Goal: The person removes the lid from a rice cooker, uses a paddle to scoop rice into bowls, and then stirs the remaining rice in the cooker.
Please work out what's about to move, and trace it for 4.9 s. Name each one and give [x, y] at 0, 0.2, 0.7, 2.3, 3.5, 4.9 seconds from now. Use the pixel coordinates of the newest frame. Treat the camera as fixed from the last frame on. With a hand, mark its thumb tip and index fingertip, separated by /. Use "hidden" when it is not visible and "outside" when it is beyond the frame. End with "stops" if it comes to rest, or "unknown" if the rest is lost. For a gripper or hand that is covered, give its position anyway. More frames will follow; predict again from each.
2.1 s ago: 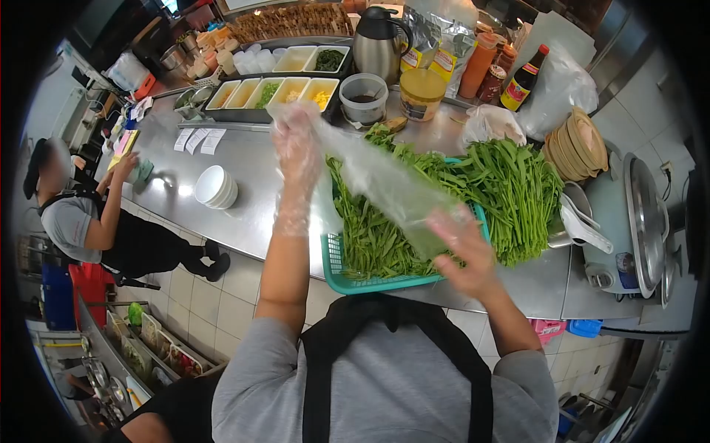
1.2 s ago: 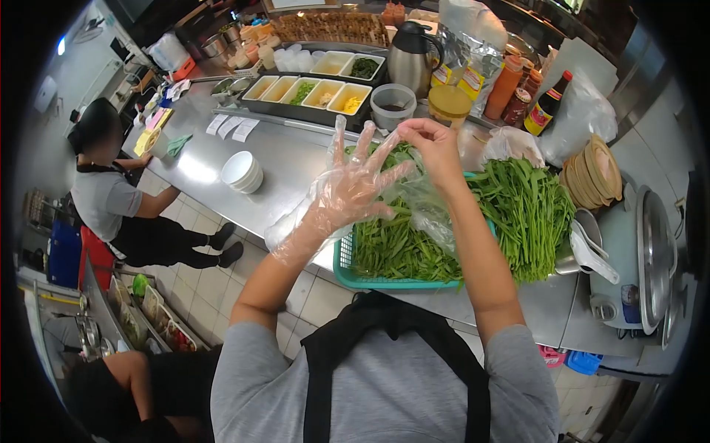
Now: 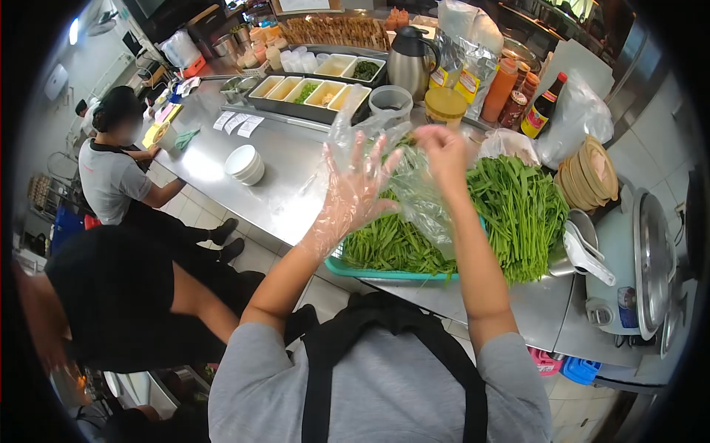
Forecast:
small white bowl: [241, 162] [241, 162] [241, 162] [245, 166] [537, 311] [543, 288]
stack of white bowls: [248, 167] [248, 167] [248, 167] [250, 169] [537, 321] [558, 303]
left hand: [395, 211]/[405, 155] [397, 208]/[393, 149] [406, 191]/[388, 148] [242, 179]/[245, 175] [535, 319]/[534, 310] [545, 368]/[540, 367]
right hand: [408, 138]/[409, 137] [425, 141]/[424, 136] [422, 180]/[418, 176] [332, 248]/[329, 233] [519, 426]/[515, 422] [677, 241]/[676, 237]

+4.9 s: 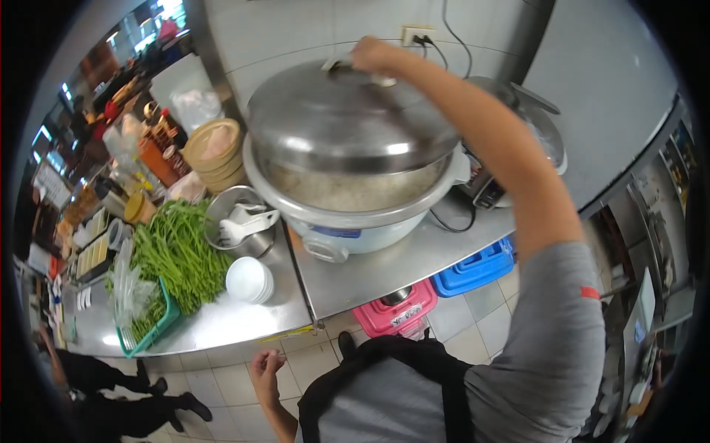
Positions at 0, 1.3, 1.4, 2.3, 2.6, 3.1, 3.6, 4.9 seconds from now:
small white bowl: [246, 278] [246, 278] [246, 278] [246, 278] [255, 276] [227, 278] [223, 282] [287, 354]
steel rice cooker lid: [349, 116] [507, 114] [489, 107] [508, 120] stops
white plastic rice paddle: hidden hidden hidden hidden hidden [215, 205] [224, 132] hidden
left hand: [271, 352]/[275, 352] [369, 394]/[369, 396] [367, 394]/[367, 396] [242, 325]/[239, 328] [229, 283]/[224, 284] [216, 296]/[211, 281] [188, 289]/[209, 267] [247, 368]/[266, 329]
right hand: [364, 70]/[362, 68] [528, 79]/[525, 79] [519, 80]/[517, 82] [468, 31]/[459, 21] [223, 197]/[222, 195] [223, 200]/[226, 198] [265, 130]/[252, 123] [397, 94]/[400, 96]

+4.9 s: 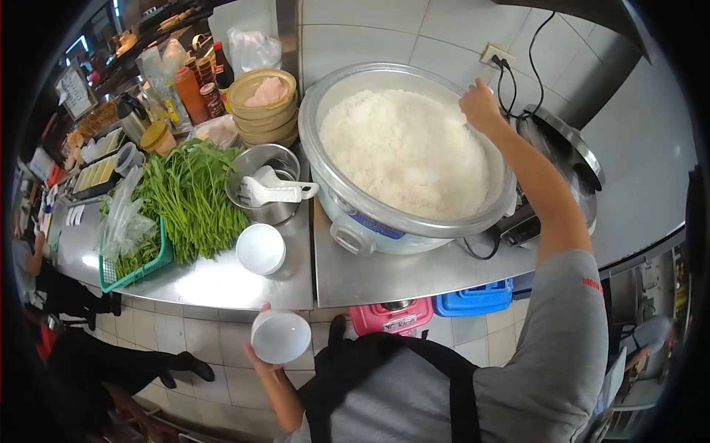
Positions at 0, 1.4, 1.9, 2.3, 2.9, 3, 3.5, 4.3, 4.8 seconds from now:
small white bowl: [281, 337] [285, 232] [376, 129] [383, 128] [347, 110] [337, 107] [338, 119] [354, 110] [353, 118]
white plastic rice paddle: hidden [465, 194] [441, 130] [449, 101] [460, 125] [444, 124] [451, 189] [426, 177] [458, 140]
left hand: [238, 346]/[266, 306] [233, 226]/[273, 199] [390, 89]/[391, 102] [386, 89]/[413, 99] [338, 77]/[368, 87] [329, 78]/[361, 85] [332, 79]/[359, 89] [363, 72]/[378, 83] [354, 88]/[374, 95]
right hand: [472, 107]/[474, 110] [487, 187]/[483, 189] [474, 126]/[469, 129] [486, 115]/[479, 116] [489, 133]/[484, 135] [471, 133]/[464, 134] [468, 181]/[467, 183] [468, 170]/[451, 167] [483, 154]/[472, 147]

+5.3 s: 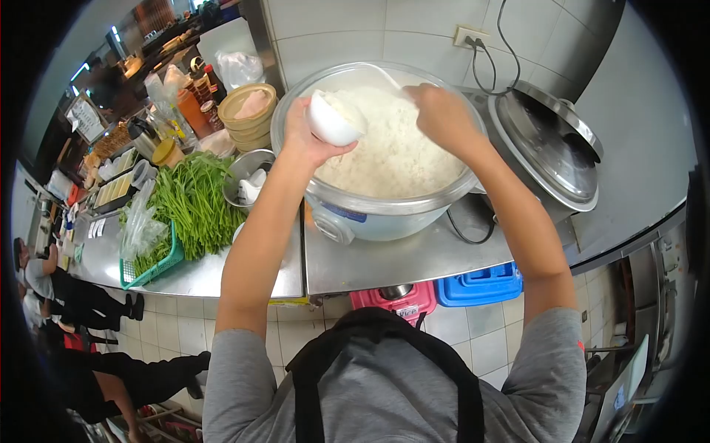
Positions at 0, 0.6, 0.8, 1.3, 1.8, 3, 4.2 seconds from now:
small white bowl: [336, 117] [310, 121] [326, 122] [350, 120] [329, 116] [331, 123] [297, 160]
white plastic rice paddle: [383, 75] [394, 177] [411, 137] [398, 119] [383, 99] [360, 109] [308, 154]
left hand: [311, 96]/[333, 97] [279, 101]/[308, 97] [298, 99]/[326, 99] [326, 97]/[351, 102] [299, 101]/[329, 93] [304, 100]/[338, 97] [259, 135]/[312, 134]
right hand: [417, 115]/[402, 103] [425, 168]/[416, 165] [442, 146]/[432, 142] [419, 132]/[405, 112] [417, 136]/[403, 119] [401, 152]/[386, 125] [391, 156]/[356, 139]

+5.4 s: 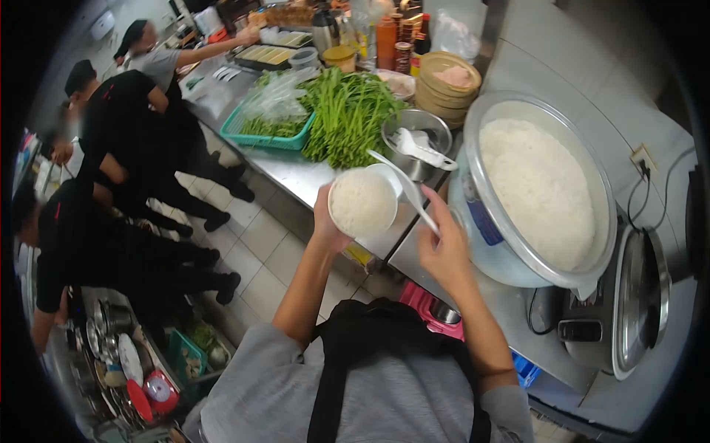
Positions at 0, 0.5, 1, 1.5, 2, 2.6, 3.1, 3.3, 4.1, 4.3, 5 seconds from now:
small white bowl: [362, 203] [328, 202] [323, 180] stops
small white bowl: [385, 177] [385, 177] [385, 177] [380, 181] [370, 167] [376, 215] [401, 195] [466, 136] [542, 149] [539, 144] [530, 136]
white plastic rice paddle: [405, 188] [350, 186] [531, 140] [560, 141] [542, 167] [513, 184] [535, 205] [549, 241] [574, 149] [573, 132] [550, 239]
left hand: [334, 182]/[365, 177] [300, 189]/[314, 195] [329, 189]/[333, 200] [362, 182]/[355, 174] [356, 182]/[352, 164] [350, 191]/[386, 201] [359, 158]/[412, 160] [428, 95]/[468, 108] [536, 113]/[551, 134] [526, 103]/[548, 130] [522, 91]/[535, 117]
right hand: [416, 231]/[408, 210] [345, 221]/[338, 220] [505, 188]/[502, 181] [577, 151]/[575, 153] [565, 167]/[563, 167] [550, 174]/[542, 173] [559, 213]/[554, 213] [560, 246]/[560, 248] [599, 177]/[595, 174] [595, 159]/[592, 157] [569, 240]/[573, 249]

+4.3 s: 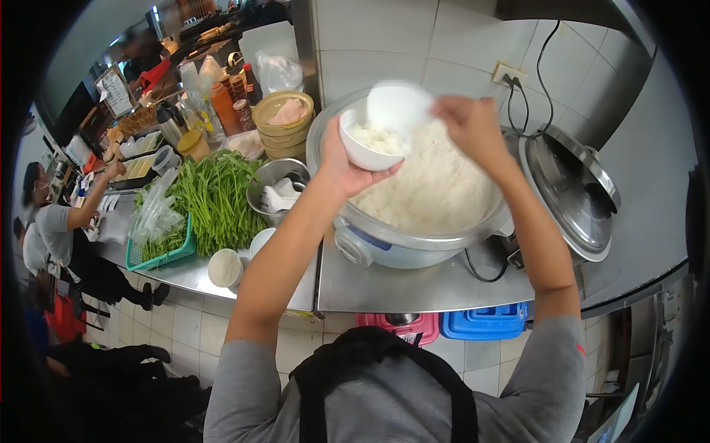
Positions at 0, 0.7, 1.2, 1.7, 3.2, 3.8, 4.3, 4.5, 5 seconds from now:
small white bowl: [373, 141] [354, 141] [407, 154] [362, 136] [386, 135] [359, 141] [381, 145] stops
white plastic rice paddle: [402, 106] [440, 209] hidden hidden [433, 105] [442, 220] [423, 125] [407, 145] [398, 127]
left hand: [341, 111]/[379, 119] [325, 107]/[356, 118] [390, 120]/[411, 131] [335, 102]/[364, 112] [366, 112]/[391, 118] [337, 112]/[361, 119] [361, 116]/[383, 121] [368, 118]/[388, 126] [363, 117]/[393, 131]
right hand: [438, 117]/[433, 117] [459, 199]/[468, 203] [454, 179]/[440, 158] [477, 158]/[478, 162] [447, 157]/[435, 131] [470, 210]/[460, 208] [450, 171]/[444, 146] [438, 183]/[427, 156] [455, 165]/[432, 140]

